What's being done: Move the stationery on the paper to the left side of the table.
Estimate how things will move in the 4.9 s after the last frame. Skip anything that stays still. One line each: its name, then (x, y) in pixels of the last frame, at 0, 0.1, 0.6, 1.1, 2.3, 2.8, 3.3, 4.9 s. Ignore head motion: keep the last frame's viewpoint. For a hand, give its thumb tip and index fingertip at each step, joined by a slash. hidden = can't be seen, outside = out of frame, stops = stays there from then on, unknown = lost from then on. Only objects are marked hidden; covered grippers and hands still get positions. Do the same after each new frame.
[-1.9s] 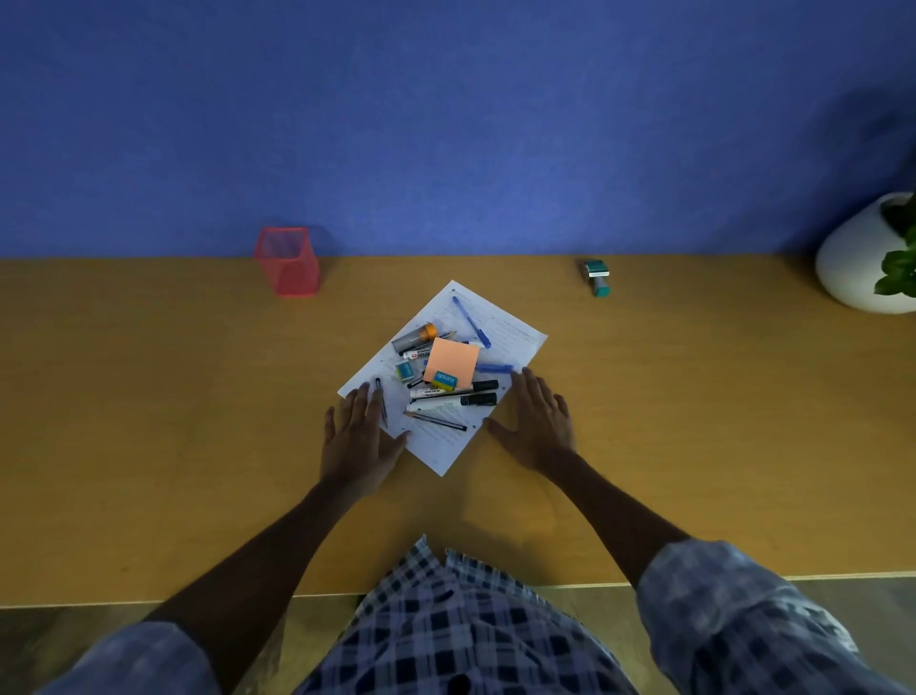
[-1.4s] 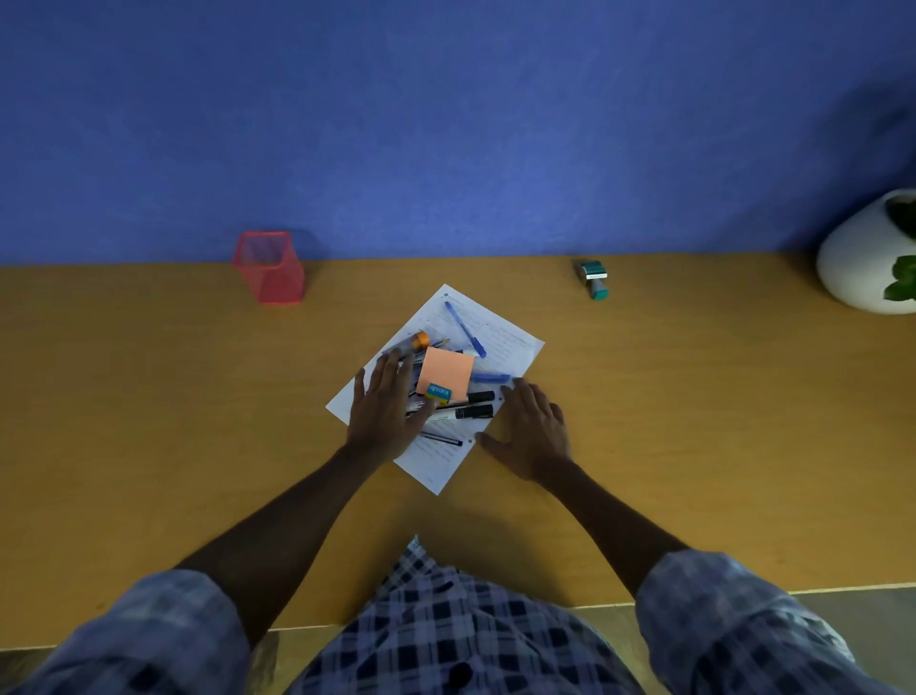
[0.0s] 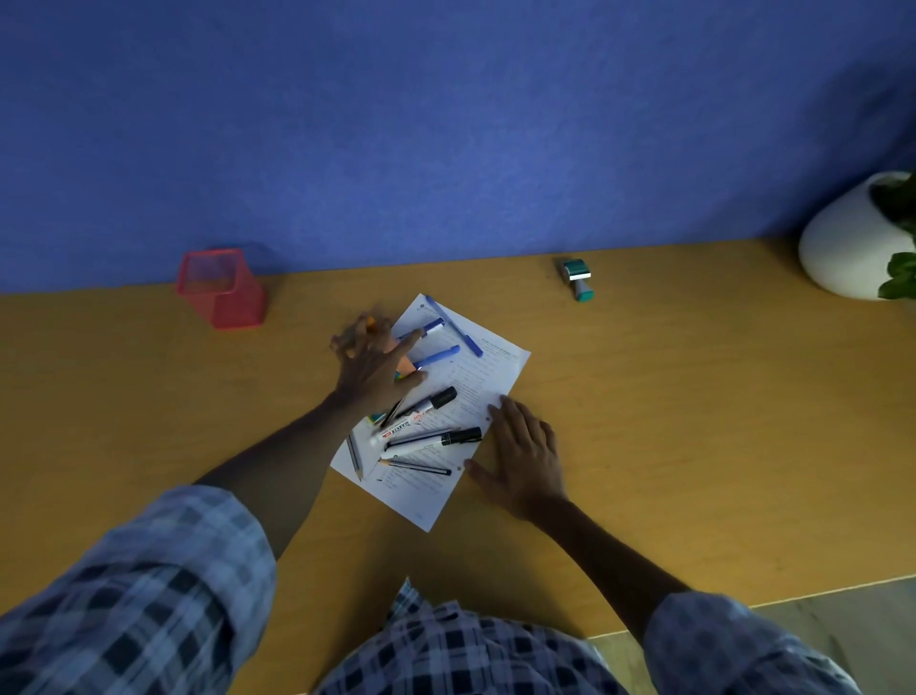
orange sticky note pad: (404, 367) (402, 363) (397, 368) hidden (249, 417) (167, 455) stops
eraser in teal and yellow sleeve: (378, 418) (375, 417) hidden hidden (237, 481) hidden hidden (216, 503)
clear tube with orange cap: (355, 330) (360, 327) hidden hidden hidden hidden hidden (194, 401)
blue ballpoint pen: (435, 357) (429, 347) (423, 341) (380, 357) (262, 393) (239, 398) stops
white marker with blue cap: (417, 332) (421, 329) (411, 337) (382, 333) (377, 338) (377, 338) (390, 329) (241, 422)
short black striped pencil: (355, 454) (355, 454) (355, 454) (348, 464) (333, 473) stops
pair of black pencils: (391, 411) (393, 406) (374, 421) (354, 438) (255, 472) hidden hidden hidden
left hand: (424, 373)/(417, 330) (419, 369)/(414, 326) (406, 376)/(408, 351) (363, 393)/(364, 368) (273, 426)/(251, 383) (354, 368)/(348, 341) (368, 345)/(380, 325) (326, 418)/(303, 387)

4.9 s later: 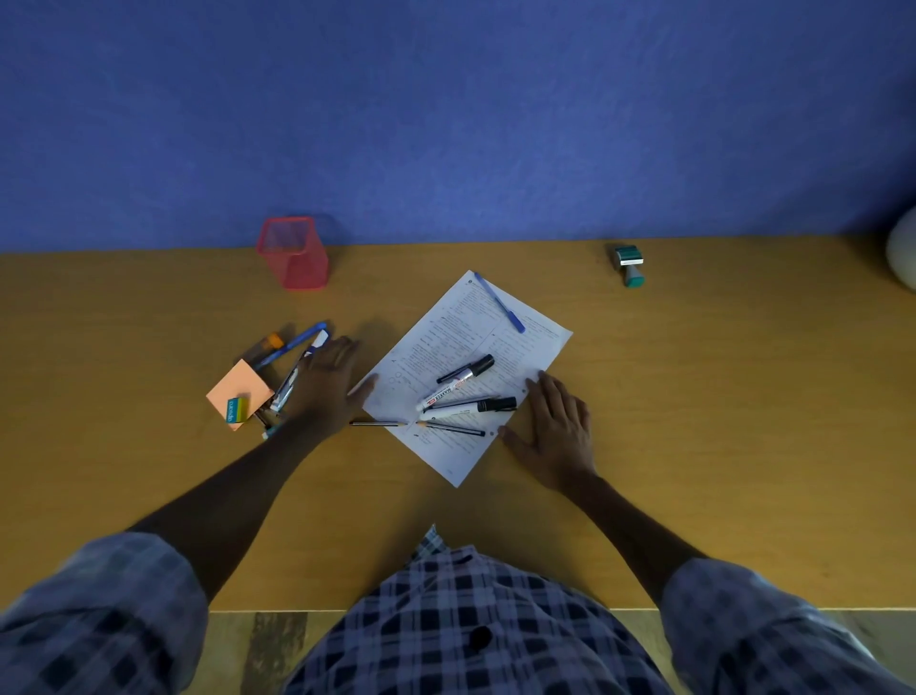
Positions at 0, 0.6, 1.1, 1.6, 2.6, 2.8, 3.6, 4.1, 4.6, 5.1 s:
blue ballpoint pen: (498, 302) (498, 302) (498, 302) (498, 302) (498, 302) (498, 302) (503, 303) (476, 310) (388, 333) (339, 341)
white marker with blue cap: (299, 370) (299, 370) (299, 370) (299, 370) (309, 337) (293, 354) stops
white marker with black cap: (457, 381) (480, 374) (467, 368) (370, 356) (314, 352) (305, 367) stops
white marker with black cap: (471, 408) (489, 407) (482, 383) (389, 363) (329, 352) stops
short black striped pencil: (378, 423) (378, 423) (378, 423) (310, 434) hidden hidden hidden hidden hidden hidden
left hand: (373, 374)/(355, 345) (485, 422)/(490, 391) (474, 396)/(478, 367) (383, 385)/(379, 355) (331, 379)/(318, 351) (356, 370)/(344, 340) (493, 320)/(513, 296) (465, 341)/(478, 315) (376, 374)/(383, 342) (335, 397)/(337, 358)

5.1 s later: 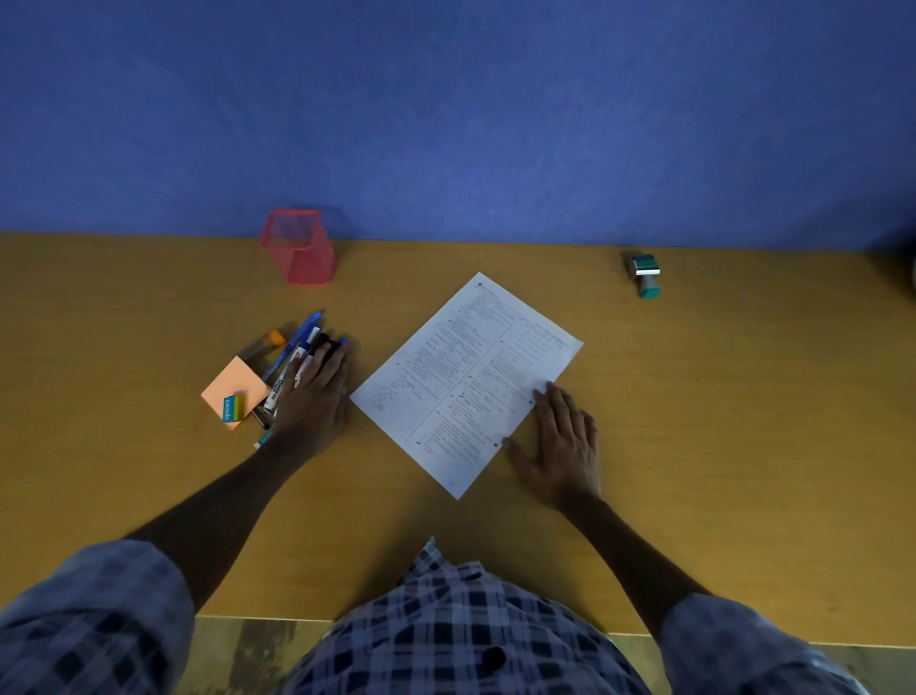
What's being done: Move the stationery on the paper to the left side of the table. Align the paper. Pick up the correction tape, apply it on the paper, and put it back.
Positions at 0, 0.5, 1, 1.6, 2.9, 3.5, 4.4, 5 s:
blue ballpoint pen: (343, 344) (321, 353) (330, 380) stops
left hand: (336, 398)/(341, 358) (307, 407)/(318, 366) (386, 381)/(387, 352) (416, 396)/(412, 368) (421, 362)/(409, 328) stops
right hand: (506, 435)/(541, 389) (506, 436)/(541, 390) (508, 435)/(543, 391) (518, 424)/(546, 383) (544, 389)/(550, 355) (618, 313)/(654, 292) (660, 275)/(660, 272) (654, 290)/(641, 279)

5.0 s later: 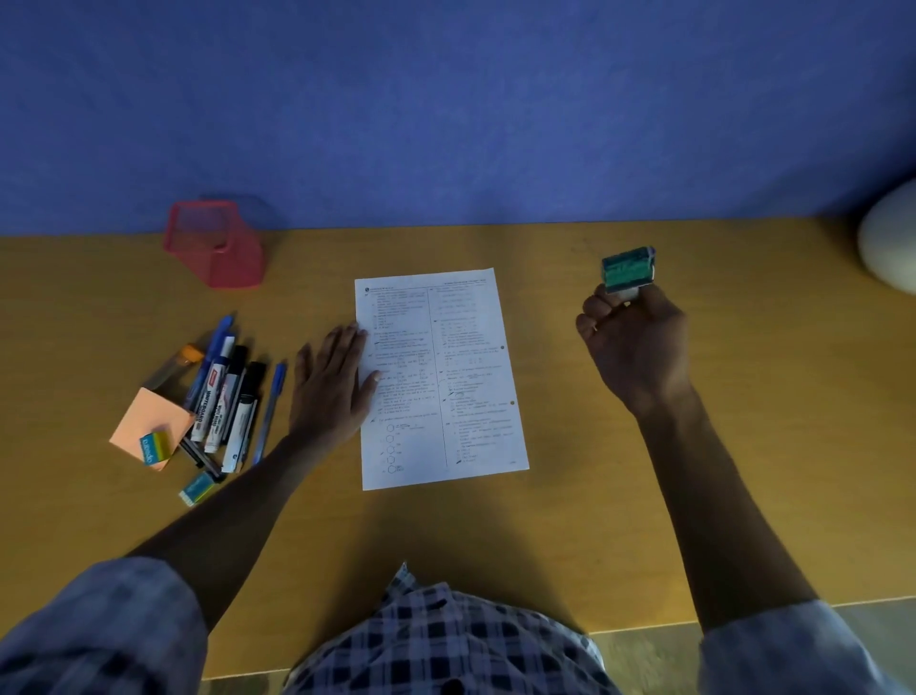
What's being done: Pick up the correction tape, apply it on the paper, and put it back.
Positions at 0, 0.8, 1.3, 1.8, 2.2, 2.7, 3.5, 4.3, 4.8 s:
teal stamp-like correction tape: (628, 274) (553, 373) (498, 461) (490, 464) (488, 463) (489, 463) (609, 429) (609, 379) (593, 302)
right hand: (623, 288)/(610, 279) (589, 361)/(569, 368) (500, 454)/(509, 452) (496, 462)/(502, 465) (498, 464)/(501, 467) (497, 460)/(503, 464) (613, 425)/(608, 429) (649, 384)/(624, 377) (594, 328)/(603, 307)

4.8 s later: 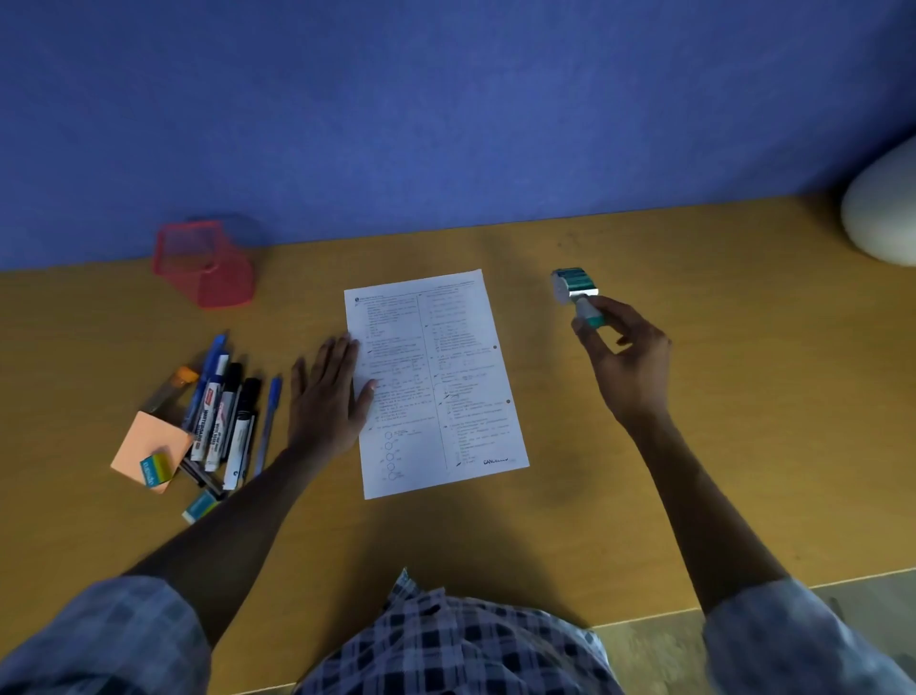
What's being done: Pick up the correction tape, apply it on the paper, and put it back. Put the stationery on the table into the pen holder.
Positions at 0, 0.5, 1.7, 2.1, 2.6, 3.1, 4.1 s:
white marker with black cap: (223, 416) (223, 416) (223, 416) (223, 416) (223, 416) (223, 416) (205, 428)
teal stamp-like correction tape: (578, 294) (587, 270) (581, 246) stops
left hand: (371, 383)/(352, 344) (372, 381)/(354, 343) (370, 378)/(354, 342) (365, 375)/(351, 339) (284, 395)/(275, 373) (202, 402)/(200, 404) (226, 381)/(218, 392)
right hand: (581, 320)/(589, 298) (587, 289)/(593, 276) (530, 332)/(538, 304) (486, 378)/(501, 331) (422, 371)/(431, 347) (299, 402)/(301, 383) (236, 373)/(256, 378)

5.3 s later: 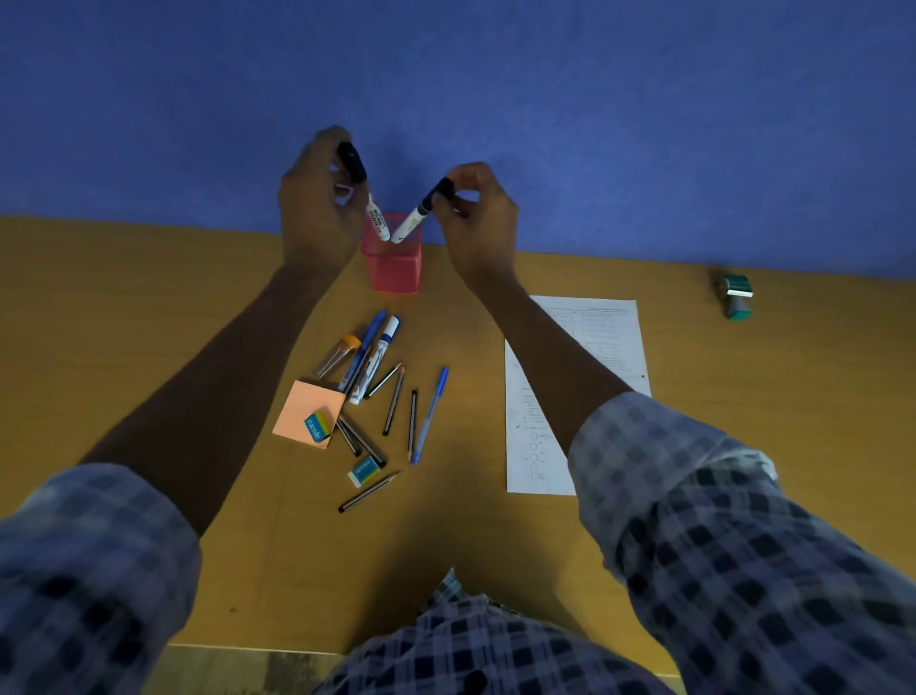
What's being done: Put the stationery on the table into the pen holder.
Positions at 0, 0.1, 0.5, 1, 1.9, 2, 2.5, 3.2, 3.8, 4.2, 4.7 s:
clear tube with orange cap: (338, 354) (338, 354) (338, 354) (338, 354) (338, 354) (338, 354) (338, 354) (332, 335) (332, 243) (347, 185) (368, 217)
blue ballpoint pen: (362, 350) (362, 350) (362, 350) (378, 318) (356, 207) (358, 192) (382, 225) (376, 205) stops
white marker with blue cap: (375, 358) (375, 358) (375, 358) (371, 346) (402, 202) (409, 187) (402, 225) (399, 238) stops
white marker with black cap: (366, 195) (375, 211) (388, 237) stops
white marker with black cap: (421, 212) (414, 220) (400, 243) stops
short black striped pencil: hidden hidden hidden hidden (357, 366) (357, 366) (357, 366) (357, 366) (377, 292) (393, 233) (396, 231)
left hand: (363, 183)/(352, 147) (373, 202)/(367, 178) (395, 243)/(359, 220) (381, 319)/(377, 324) (351, 178)/(349, 155) (351, 161)/(350, 142) (376, 207)/(372, 192) (336, 338)/(331, 324) (346, 244)/(340, 233) (354, 192)/(353, 176) (383, 210)/(366, 205)
right hand: (446, 202)/(451, 190) (433, 204)/(438, 195) (410, 232)/(432, 224) (380, 317)/(394, 323) (435, 192)/(450, 182) (438, 183)/(449, 171) (411, 221)/(422, 213) (363, 342)/(379, 333) (363, 346)/(376, 330) (406, 221)/(419, 219) (408, 210)/(417, 208)

